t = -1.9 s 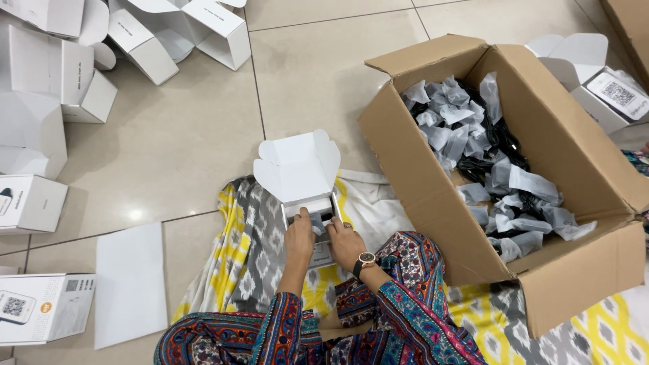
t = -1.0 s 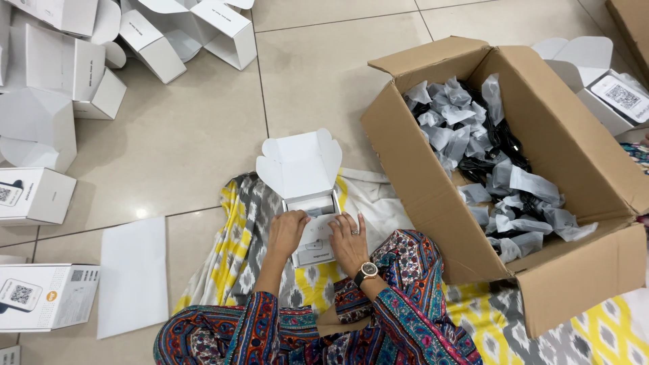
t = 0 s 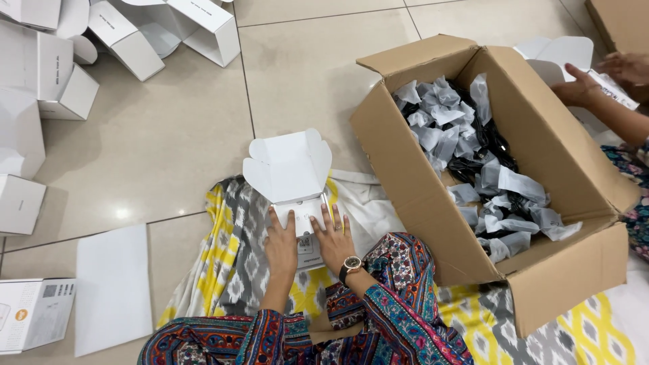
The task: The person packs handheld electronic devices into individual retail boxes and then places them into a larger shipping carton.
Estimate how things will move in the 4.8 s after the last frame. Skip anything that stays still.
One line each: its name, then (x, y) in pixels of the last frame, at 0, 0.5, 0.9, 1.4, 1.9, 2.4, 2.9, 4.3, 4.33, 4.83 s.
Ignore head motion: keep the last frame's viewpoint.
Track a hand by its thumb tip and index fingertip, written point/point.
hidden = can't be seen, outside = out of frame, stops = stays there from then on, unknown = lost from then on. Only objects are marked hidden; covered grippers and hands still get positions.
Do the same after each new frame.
white retail box with QR picture: (302, 225) (300, 223) (311, 227) (308, 230) (310, 230) (311, 231) (301, 225) (301, 217) (301, 219) (305, 206)
left hand: (294, 238)/(288, 211) (280, 185)/(262, 180) (299, 250)/(292, 243) (300, 258)/(296, 252) (295, 258)/(294, 254) (264, 241)/(259, 230) (287, 244)/(270, 238) (284, 237)/(268, 231) (284, 231)/(268, 227) (291, 217)/(271, 208)
right hand: (324, 240)/(312, 216) (326, 238)/(312, 213) (327, 245)/(325, 227) (333, 229)/(331, 223) (332, 238)/(332, 227) (352, 204)/(349, 195) (316, 232)/(333, 212) (325, 223)/(331, 209) (325, 217)/(331, 205) (326, 207)/(332, 193)

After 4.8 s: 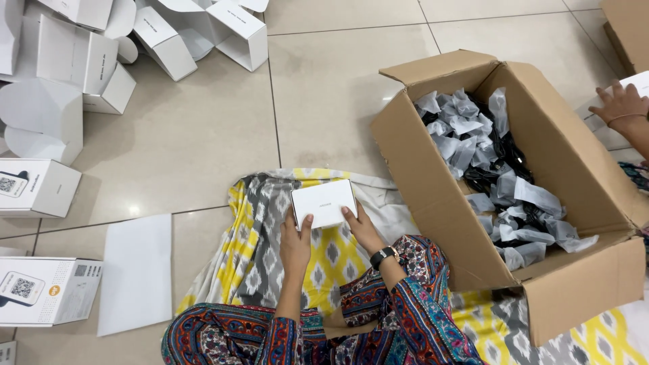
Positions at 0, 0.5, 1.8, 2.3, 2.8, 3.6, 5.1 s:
white retail box with QR picture: (323, 205) (326, 239) outside outside hidden hidden hidden
white retail box with QR picture: (46, 291) (46, 291) (46, 291) (46, 291) (46, 291) (34, 282) (301, 222)
left hand: (310, 214)/(291, 206) (309, 259)/(301, 262) outside/(559, 364) outside (380, 269)/(378, 256) (61, 284)/(28, 320) (351, 271)/(346, 262)
right hand: (344, 207)/(348, 195) (356, 240)/(357, 235) unknown

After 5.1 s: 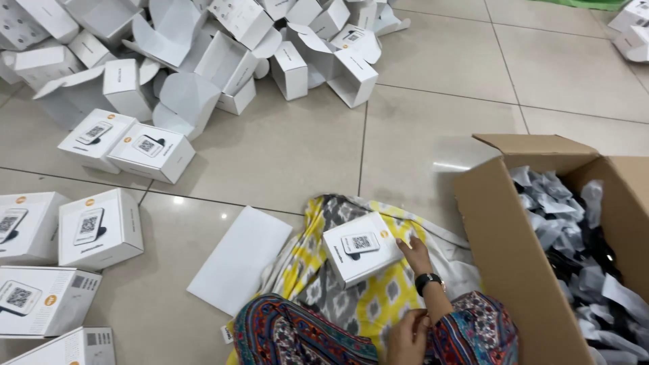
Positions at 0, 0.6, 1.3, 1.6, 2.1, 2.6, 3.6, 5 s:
white retail box with QR picture: (362, 249) (368, 234) (376, 236) (377, 237) (379, 243) (389, 238) (381, 246) (371, 245)
left hand: (416, 308)/(409, 299) (342, 253)/(340, 256) (350, 262)/(350, 264) (349, 267)/(349, 268) (351, 262)/(358, 271) (379, 265)/(391, 277) (380, 234)/(369, 214) (366, 266)/(368, 263)
right hand: (396, 239)/(410, 231) (372, 249)/(362, 261) (396, 245)/(376, 259) (398, 245)/(377, 259) (402, 244)/(380, 261) (395, 283)/(382, 280) (359, 291)/(374, 260) (361, 287)/(368, 285)

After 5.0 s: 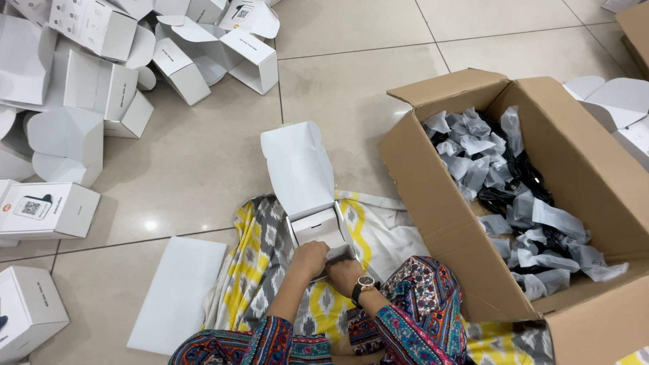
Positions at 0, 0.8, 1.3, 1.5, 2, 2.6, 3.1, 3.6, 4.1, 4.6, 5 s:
left hand: (323, 257)/(325, 253) (332, 256)/(332, 250) (328, 236)/(319, 205) (322, 236)/(318, 213) (318, 222)/(320, 212) (345, 240)/(339, 228) (528, 235)/(510, 214) (495, 250)/(488, 235) (472, 239)/(471, 228) (480, 247)/(479, 239) (484, 240)/(483, 236)
right hand: (322, 279)/(330, 274) (325, 278)/(334, 277) (324, 280)/(332, 279) (324, 279)/(332, 279) (326, 278)/(333, 277) (323, 279)/(323, 270) (505, 210)/(511, 197) (490, 227)/(501, 210) (484, 212)/(493, 193) (490, 207)/(489, 201) (481, 191)/(490, 189)

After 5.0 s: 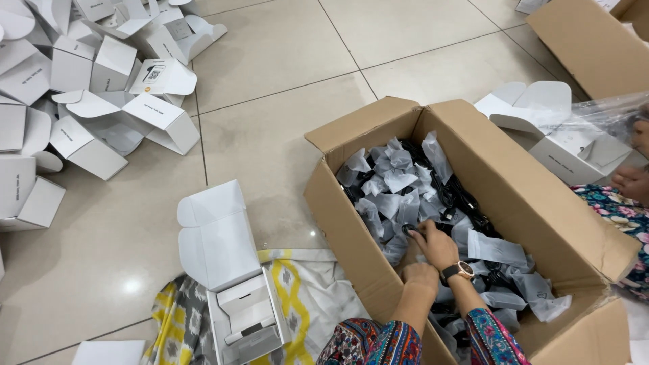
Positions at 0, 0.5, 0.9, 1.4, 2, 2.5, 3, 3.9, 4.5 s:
adapter in translucent wrap: hidden hidden (419, 233) (358, 294) (230, 350) (202, 360) outside outside (235, 324)
coiled black cable: (416, 230) (436, 218) (413, 242) (365, 294) (225, 337) outside (185, 353) outside outside
left hand: (429, 282)/(430, 276) (428, 237)/(425, 233) (424, 252)/(422, 245) (335, 296)/(338, 290) outside/(200, 357) (226, 361)/(218, 337) outside/(216, 353) outside (226, 350)/(208, 318)
right hand: (413, 233)/(424, 227) (426, 217)/(428, 220) (424, 231)/(411, 234) (372, 267)/(362, 256) (230, 336)/(238, 323) (196, 359)/(204, 347) (229, 325)/(226, 312) (248, 333)/(259, 306) (269, 325)/(265, 292)

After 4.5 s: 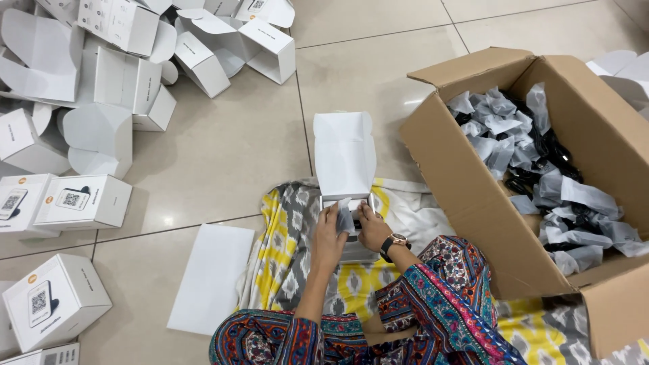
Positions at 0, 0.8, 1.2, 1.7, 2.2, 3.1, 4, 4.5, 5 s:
left hand: (344, 233)/(334, 205) (345, 234)/(344, 213) (348, 229)/(340, 213) (351, 235)/(343, 223) (352, 252)/(353, 250) (348, 236)/(343, 226) (343, 245)/(338, 213) (344, 242)/(320, 210) (344, 234)/(323, 207)
right hand: (361, 233)/(360, 206) (359, 236)/(358, 207) (359, 234)/(359, 206) (357, 235)/(357, 208) (358, 233)/(365, 212) (352, 243)/(361, 212) (359, 240)/(356, 216) (354, 239)/(349, 212) (351, 235)/(344, 209)

